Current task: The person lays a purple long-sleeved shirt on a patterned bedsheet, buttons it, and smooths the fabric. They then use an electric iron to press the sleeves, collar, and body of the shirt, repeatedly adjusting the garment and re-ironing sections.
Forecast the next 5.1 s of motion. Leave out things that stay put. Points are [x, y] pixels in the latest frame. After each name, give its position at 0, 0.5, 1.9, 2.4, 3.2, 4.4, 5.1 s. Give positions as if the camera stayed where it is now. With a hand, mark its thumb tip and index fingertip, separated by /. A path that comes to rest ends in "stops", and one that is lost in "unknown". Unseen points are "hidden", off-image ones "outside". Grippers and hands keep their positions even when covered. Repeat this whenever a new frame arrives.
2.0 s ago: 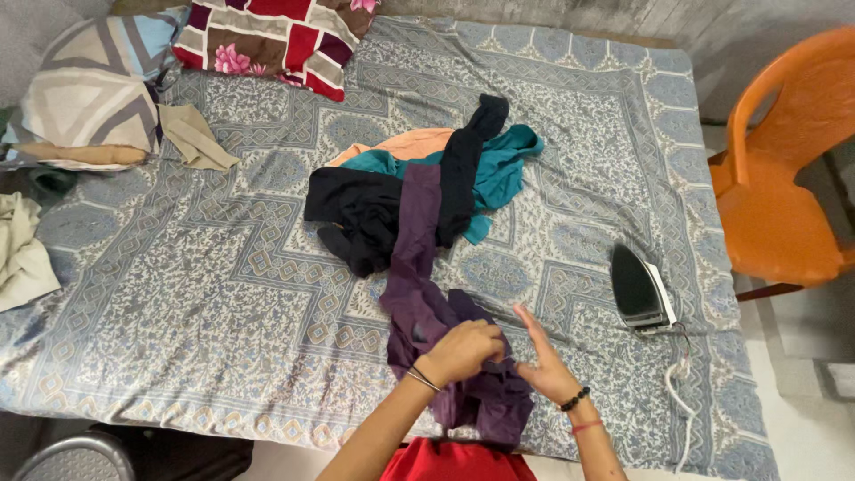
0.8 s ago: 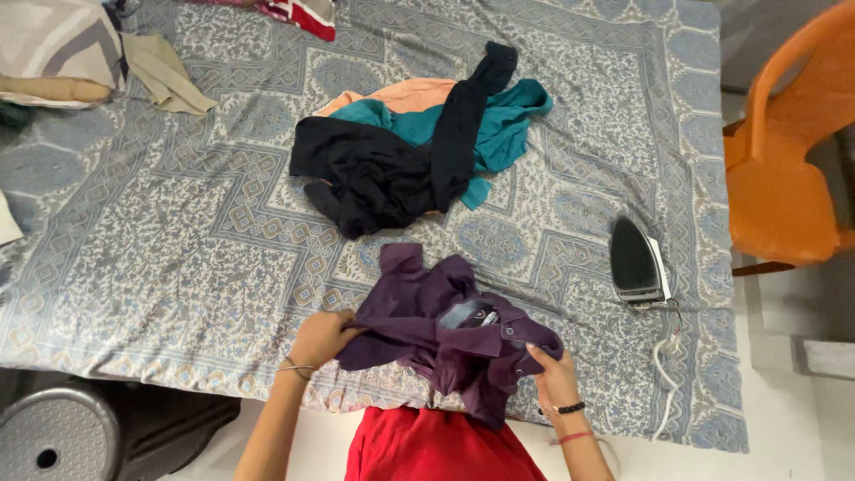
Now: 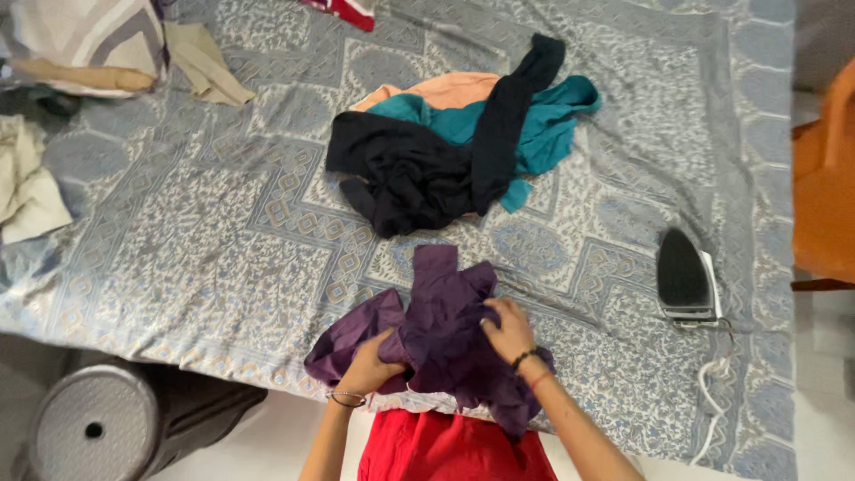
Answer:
purple long-sleeved shirt: [438, 341] [448, 342] [501, 349] [522, 354] [519, 359] [481, 325] [521, 342]
left hand: [405, 366]/[396, 328] [377, 354]/[365, 327] [439, 360]/[435, 288] [423, 343]/[423, 342] [484, 334]/[499, 282] [384, 234]/[382, 213] [457, 310]/[484, 285]
right hand: [481, 322]/[484, 301] [477, 350]/[464, 326] [602, 338]/[591, 323] [613, 355]/[610, 337] [504, 319]/[518, 316] [660, 387]/[665, 384] [571, 329]/[559, 305]

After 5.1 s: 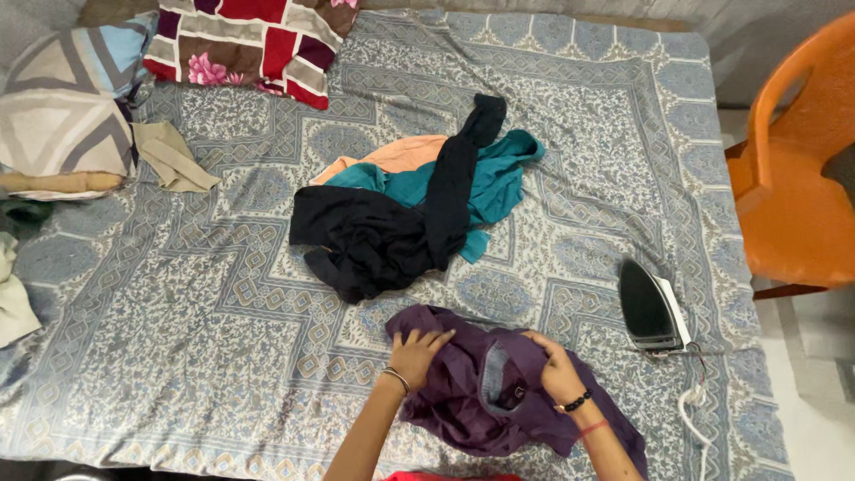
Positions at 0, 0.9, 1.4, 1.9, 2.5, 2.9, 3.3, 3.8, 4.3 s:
purple long-sleeved shirt: [481, 387] [471, 308] [463, 236] [463, 236] [463, 236] [477, 265] [464, 190] [461, 233] [454, 256]
pile of black, teal and peach clothes: [412, 211] [412, 211] [416, 186] [408, 154] [385, 111] stops
left hand: [424, 362]/[446, 333] [309, 318]/[301, 303] [393, 200]/[362, 222] [359, 132]/[359, 131] [427, 206]/[424, 207] [402, 269]/[391, 266] [371, 157]/[356, 150] [463, 324]/[453, 334] [390, 365]/[374, 368]
right hand: [533, 363]/[517, 341] [553, 290]/[556, 267] [464, 199]/[491, 191] [428, 131]/[431, 120] [496, 187]/[495, 174] [533, 269]/[541, 267] [520, 175]/[534, 162] [499, 323]/[507, 323] [548, 354]/[550, 361]

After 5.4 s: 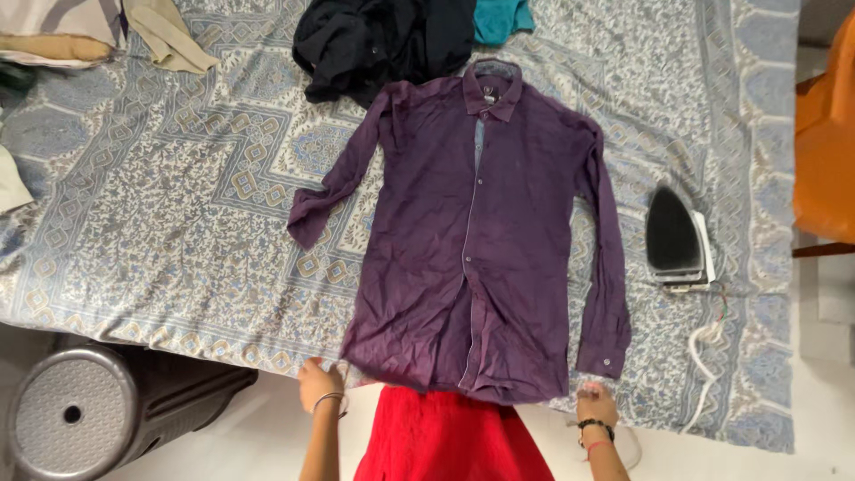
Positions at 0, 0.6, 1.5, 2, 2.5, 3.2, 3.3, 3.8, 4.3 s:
left hand: [336, 359]/[322, 357] [423, 363]/[420, 355] [433, 354]/[430, 345] [437, 353]/[430, 348] [454, 354]/[452, 354] stops
right hand: [578, 381]/[580, 375] [467, 383]/[479, 375] [464, 352]/[476, 356] [478, 356]/[479, 349] [472, 353]/[477, 349] [472, 349]/[472, 347] stops

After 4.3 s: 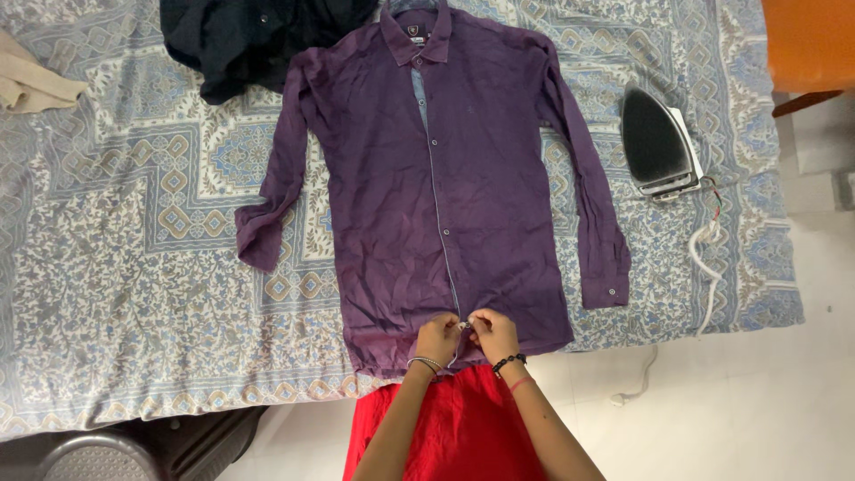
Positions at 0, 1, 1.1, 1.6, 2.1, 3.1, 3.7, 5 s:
left hand: [459, 326]/[455, 324] [384, 331]/[383, 320] [426, 303]/[428, 296] [447, 289]/[444, 289] [448, 288]/[441, 285] [448, 292]/[448, 290] [446, 294]/[440, 296] [439, 120]/[434, 118]
right hand: [473, 321]/[469, 319] [534, 317]/[536, 305] [490, 302]/[490, 297] [463, 291]/[461, 283] [463, 293]/[464, 286] [461, 292]/[459, 290] [458, 290]/[453, 292] [446, 119]/[458, 114]

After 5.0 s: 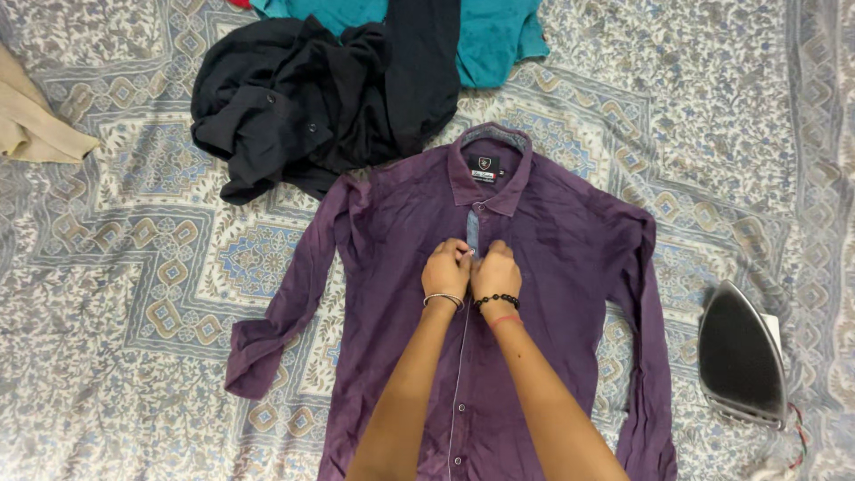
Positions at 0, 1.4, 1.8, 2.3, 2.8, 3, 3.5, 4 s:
right hand: [478, 255]/[495, 249] [486, 264]/[488, 258] [488, 262]/[482, 262] [481, 269]/[480, 266] [475, 268]/[485, 257] stops

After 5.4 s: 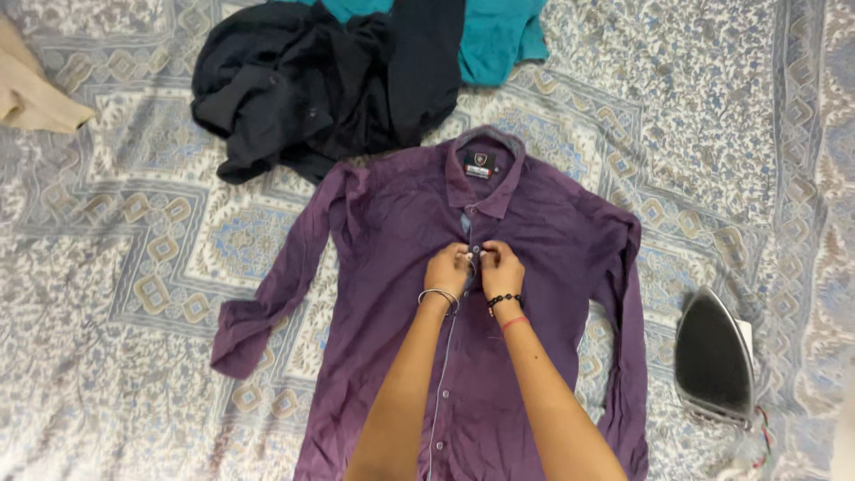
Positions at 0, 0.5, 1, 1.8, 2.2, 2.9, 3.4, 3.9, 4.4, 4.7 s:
purple long-sleeved shirt: [457, 341] [459, 341] [350, 370] [319, 271] [267, 256] [369, 233] stops
pile of black, teal and peach clothes: [367, 64] [367, 64] [367, 64] [367, 64] [367, 64] [367, 64] [346, 78] outside outside outside
left hand: [466, 254]/[468, 250] [274, 320]/[266, 285] [78, 280]/[84, 248] [58, 236]/[59, 254] outside [125, 240]/[95, 204] [237, 135]/[208, 140] outside [271, 51]/outside [350, 158]/[381, 137]
right hand: [486, 257]/[487, 250] [369, 308]/[365, 287] [248, 312]/[238, 270] [208, 266]/[201, 250] [175, 276]/[171, 257] [256, 221]/[243, 190] [378, 143]/[438, 101] [403, 31]/outside [398, 74]/[434, 37] [441, 139]/[447, 117]

